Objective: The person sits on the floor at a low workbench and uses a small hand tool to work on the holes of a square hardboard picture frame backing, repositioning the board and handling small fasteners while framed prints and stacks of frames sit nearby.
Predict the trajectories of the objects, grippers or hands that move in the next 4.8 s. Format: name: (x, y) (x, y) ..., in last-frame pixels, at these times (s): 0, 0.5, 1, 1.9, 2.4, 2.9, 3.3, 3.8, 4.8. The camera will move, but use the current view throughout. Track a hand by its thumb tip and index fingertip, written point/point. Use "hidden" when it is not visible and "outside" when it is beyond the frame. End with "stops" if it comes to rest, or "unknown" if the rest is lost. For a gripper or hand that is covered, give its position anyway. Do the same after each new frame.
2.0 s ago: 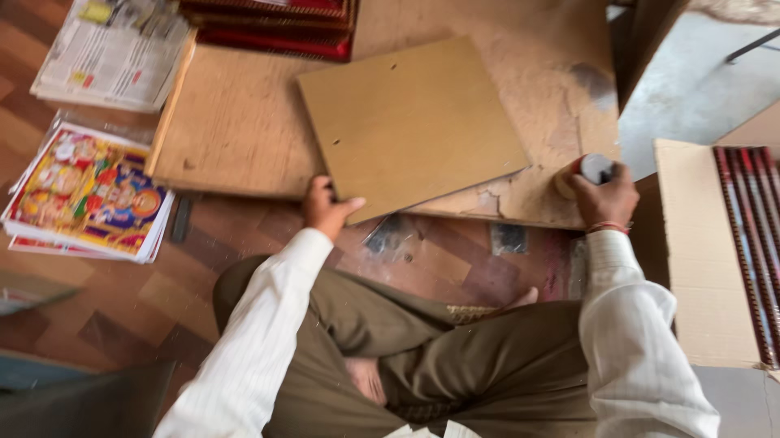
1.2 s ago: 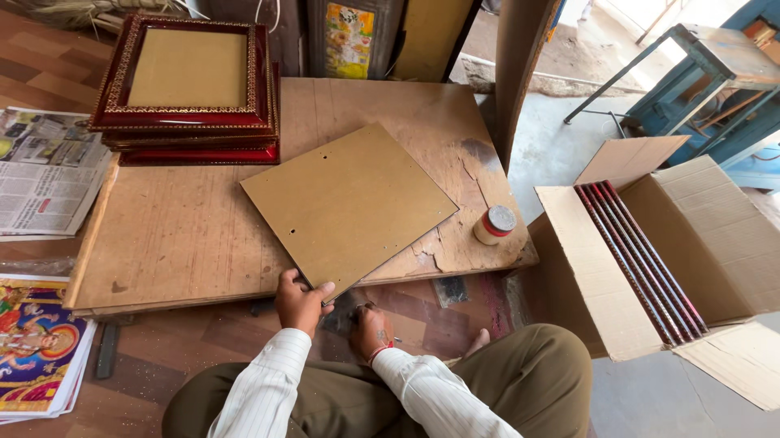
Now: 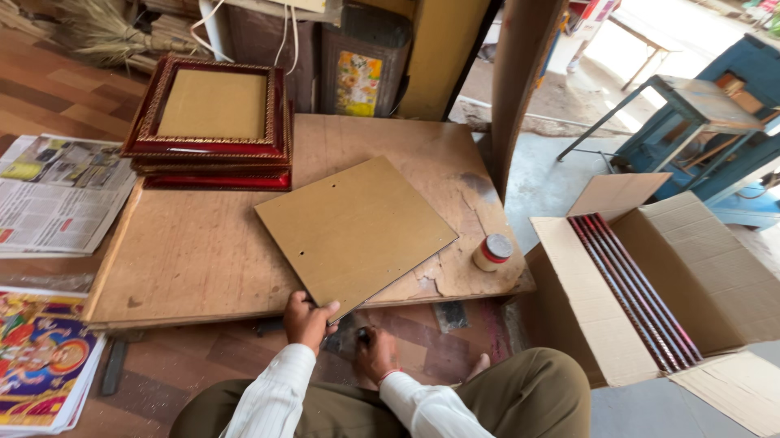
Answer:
small black-handled screwdriver: (363, 337) (373, 306) (363, 304) (380, 291) (383, 268) (373, 280) (362, 276) (357, 277) (369, 271)
left hand: (336, 303)/(317, 295) (342, 300)/(320, 291) (340, 302)/(313, 287) (349, 298)/(340, 299) (346, 295)/(342, 296) (350, 297)/(345, 297) (346, 295)/(346, 293) (349, 293)/(348, 292) (357, 288)/(359, 280)
right hand: (360, 340)/(361, 332) (369, 304)/(363, 298) (362, 301)/(354, 292) (366, 297)/(368, 293) (372, 271)/(370, 260) (373, 272)/(377, 241) (359, 279)/(360, 243) (351, 280)/(354, 245) (361, 274)/(368, 257)

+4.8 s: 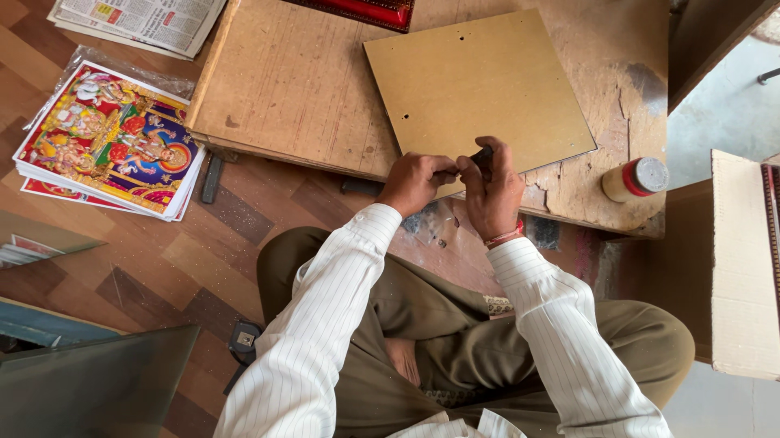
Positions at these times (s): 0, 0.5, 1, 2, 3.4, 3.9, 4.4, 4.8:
small black-handled screwdriver: (477, 159) (476, 159) (472, 159) (470, 165) (470, 161) (469, 158) (461, 155) (465, 160)
right hand: (466, 160)/(481, 142) (461, 161)/(485, 151) (460, 162)/(477, 146) (466, 160)/(472, 147) (456, 158)/(472, 153) (464, 155)/(474, 146) (465, 158)/(460, 134) (464, 161)/(466, 151)

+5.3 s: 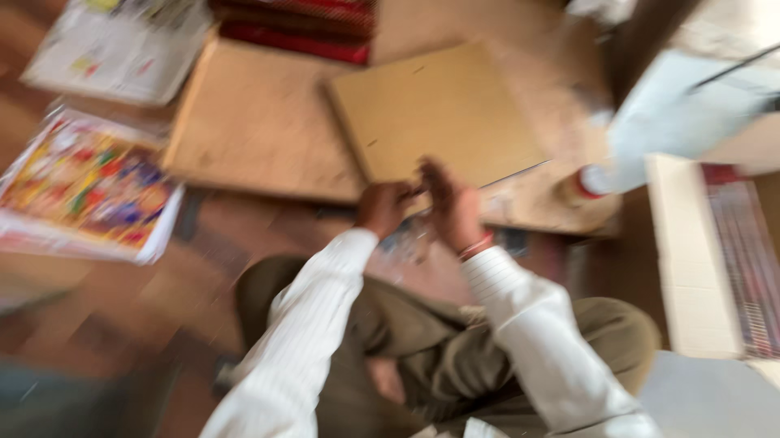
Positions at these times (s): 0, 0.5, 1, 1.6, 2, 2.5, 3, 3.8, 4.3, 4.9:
small black-handled screwdriver: (426, 181) (423, 182) (421, 181) (478, 201) (458, 211) (521, 175) (515, 246) (508, 256) (417, 249) (412, 248)
left hand: (419, 197)/(415, 193) (410, 199)/(408, 195) (407, 197)/(407, 191) (399, 186)/(397, 171) (352, 139)/(345, 135) (415, 206)/(415, 216) (416, 204)/(418, 209) (376, 163)/(356, 169) (382, 176)/(358, 153) (411, 188)/(415, 179)
right hand: (422, 197)/(426, 162) (416, 182)/(424, 175) (413, 180)/(422, 177) (466, 192)/(468, 189) (445, 199)/(453, 191) (511, 176)/(520, 158) (463, 235)/(448, 202) (455, 241)/(445, 210) (413, 252)/(412, 245) (409, 251)/(408, 244)

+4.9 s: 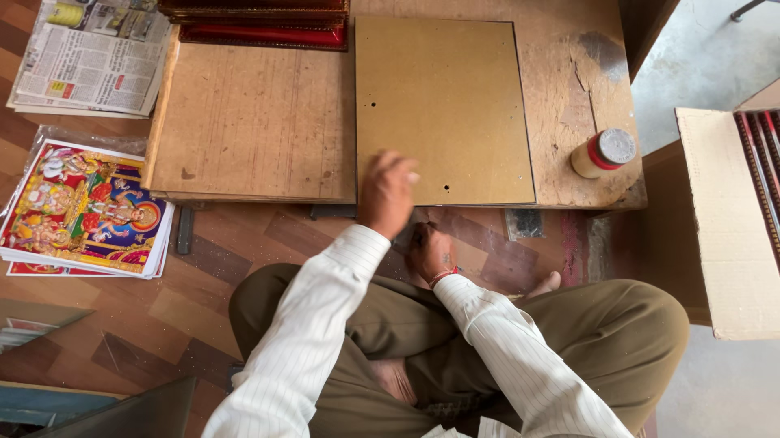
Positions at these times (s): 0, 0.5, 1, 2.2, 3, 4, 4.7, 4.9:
small black-handled screwdriver: (419, 235) (454, 245) hidden hidden (470, 237) (458, 195) (471, 210) (472, 212)
left hand: (407, 176)/(410, 166) (432, 188)/(432, 191) (444, 194)/(433, 190) (440, 195)/(427, 191) (439, 187)/(436, 183) stops
right hand: (416, 239)/(414, 232) (446, 244)/(443, 240) (416, 239)/(420, 234) (410, 234)/(415, 233) (451, 229)/(448, 223) (445, 192)/(446, 185) (469, 202)/(467, 192) (468, 202)/(466, 192)

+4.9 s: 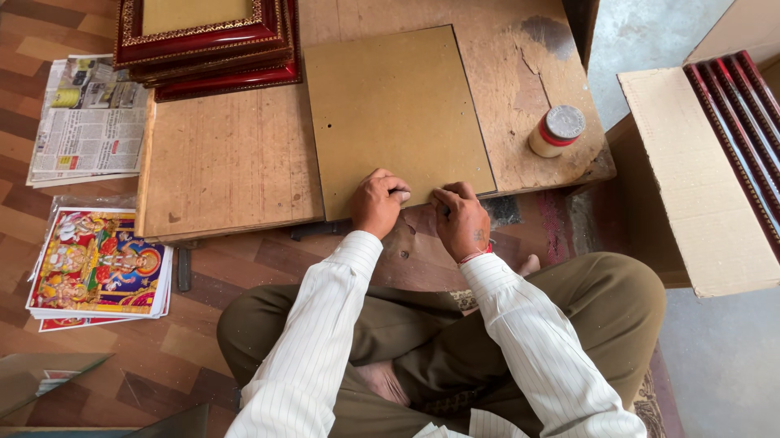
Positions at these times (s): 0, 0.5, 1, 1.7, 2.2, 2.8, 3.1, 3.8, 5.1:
small black-handled screwdriver: (444, 209) (445, 210) (447, 208) (450, 180) (436, 175) (430, 170) (430, 169) (434, 161) (422, 156)
left hand: (406, 195)/(406, 192) (405, 189)/(403, 186) (410, 192)/(406, 191) (413, 190)/(413, 189) (415, 188)/(414, 187) (413, 191)/(414, 189) (415, 191)/(416, 190) (422, 187)/(424, 178) (426, 182)/(424, 177)
right hand: (438, 200)/(435, 191) (440, 201)/(434, 191) (439, 204)/(437, 195) (445, 163)/(450, 143) (432, 173)/(441, 135) (426, 170)/(430, 130) (424, 169)/(429, 132) (425, 161)/(431, 140) (413, 159)/(412, 128)

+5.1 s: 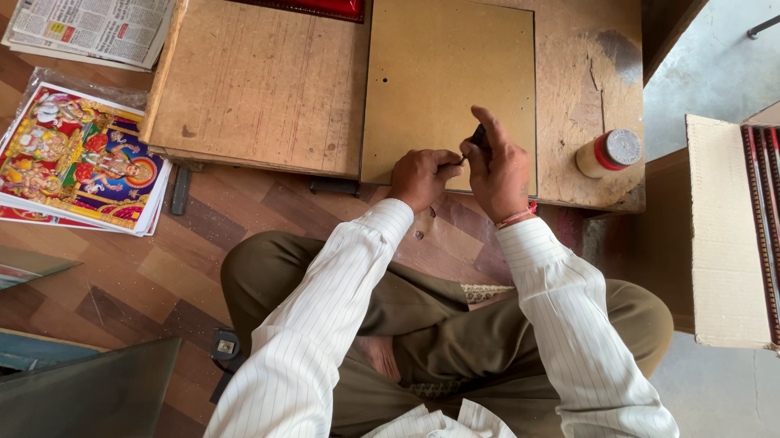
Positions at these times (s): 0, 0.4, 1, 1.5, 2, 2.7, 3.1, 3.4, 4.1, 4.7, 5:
small black-handled screwdriver: (477, 141) (480, 138) (480, 152) (474, 152) (476, 147) (480, 151) (485, 155) (487, 155) (479, 150) stops
right hand: (466, 142)/(477, 109) (469, 141)/(481, 117) (470, 152)/(482, 133) (467, 152)/(476, 128) (474, 156)/(484, 117) (477, 153)/(478, 133) (479, 155)/(484, 146) (468, 151)/(491, 151) (467, 145)/(480, 131) (471, 151)/(478, 130) (466, 148)/(480, 148)

